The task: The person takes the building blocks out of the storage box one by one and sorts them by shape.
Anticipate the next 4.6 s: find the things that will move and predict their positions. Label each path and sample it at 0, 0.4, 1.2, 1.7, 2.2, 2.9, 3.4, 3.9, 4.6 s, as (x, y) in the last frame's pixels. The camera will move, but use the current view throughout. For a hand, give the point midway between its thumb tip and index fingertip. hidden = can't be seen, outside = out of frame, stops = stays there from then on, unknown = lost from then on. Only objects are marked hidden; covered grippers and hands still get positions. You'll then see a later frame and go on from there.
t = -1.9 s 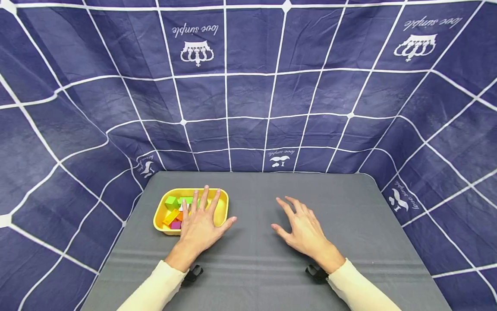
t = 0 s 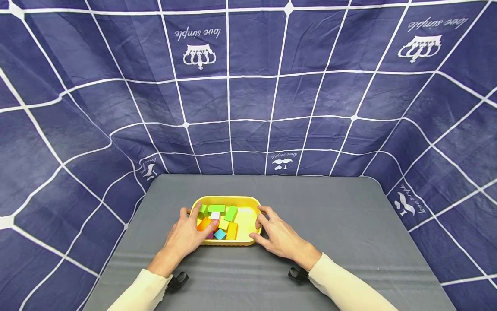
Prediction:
yellow storage box: (226, 220) (242, 223) (264, 223) (264, 223) (263, 223) (264, 224) (263, 224) (264, 224) (273, 223)
green rectangular block: (203, 211) (203, 211) (203, 211) (203, 211) (235, 214) (228, 201) (217, 206) (218, 213) (223, 212)
left hand: (204, 214) (220, 219) (240, 220) (238, 216) (236, 217) (223, 206) (213, 212) (216, 221) (222, 216)
right hand: (251, 236) (269, 237) (287, 225) (286, 224) (286, 225) (286, 225) (285, 226) (287, 229) (295, 226)

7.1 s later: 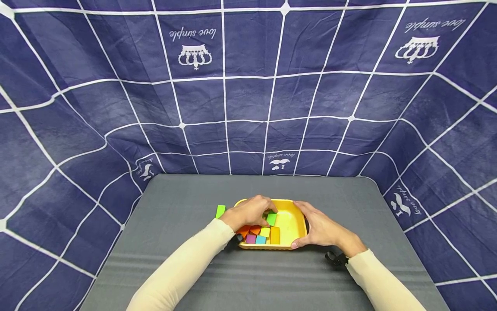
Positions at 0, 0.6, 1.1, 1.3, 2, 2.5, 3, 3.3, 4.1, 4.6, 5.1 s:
green rectangular block: (271, 219) (266, 215) (260, 211) (257, 209) (242, 205) (227, 205) (215, 208) (211, 209) stops
left hand: (272, 223) (268, 218) (262, 213) (258, 211) (242, 206) (226, 207) (213, 208) (208, 211) (206, 215) (207, 215) (208, 210)

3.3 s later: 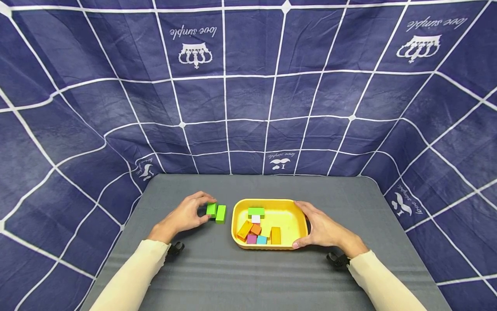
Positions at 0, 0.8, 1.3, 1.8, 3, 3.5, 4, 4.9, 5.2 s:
left hand: (208, 211) (207, 215) (207, 215) (209, 210) (259, 217) (276, 230) (277, 228) (277, 237) (278, 235)

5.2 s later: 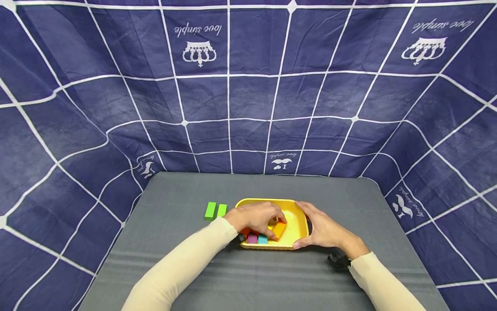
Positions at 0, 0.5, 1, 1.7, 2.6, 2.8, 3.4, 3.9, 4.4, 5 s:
orange rectangular block: (279, 231) (277, 225) (269, 220) (258, 214) (238, 208) (231, 206) (211, 204) (201, 205) stops
left hand: (279, 235) (277, 229) (269, 222) (257, 217) (237, 210) (230, 209) (208, 207) (197, 207) stops

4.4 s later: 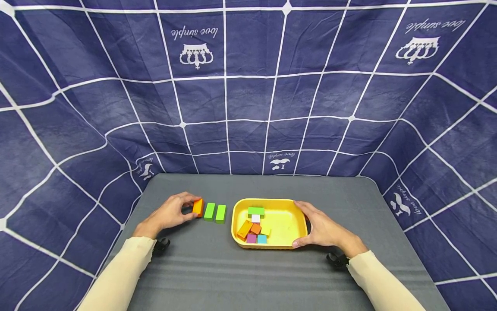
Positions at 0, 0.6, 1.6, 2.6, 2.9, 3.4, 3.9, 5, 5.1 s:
left hand: (194, 209) (194, 211) (200, 206) (221, 206) (227, 208) (240, 209) (252, 213) (255, 219) (255, 218)

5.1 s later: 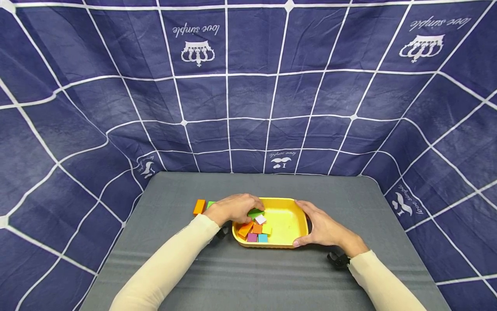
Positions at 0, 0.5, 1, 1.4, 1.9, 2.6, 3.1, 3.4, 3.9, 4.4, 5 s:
green rectangular block: (256, 213) (255, 214) (257, 214) (255, 211) (250, 207) (231, 201) (218, 199) (211, 200) (199, 201) (190, 204) (189, 207)
left hand: (256, 217) (254, 217) (256, 217) (255, 214) (249, 211) (229, 203) (215, 200) (207, 201) (195, 203) (186, 204) (184, 208)

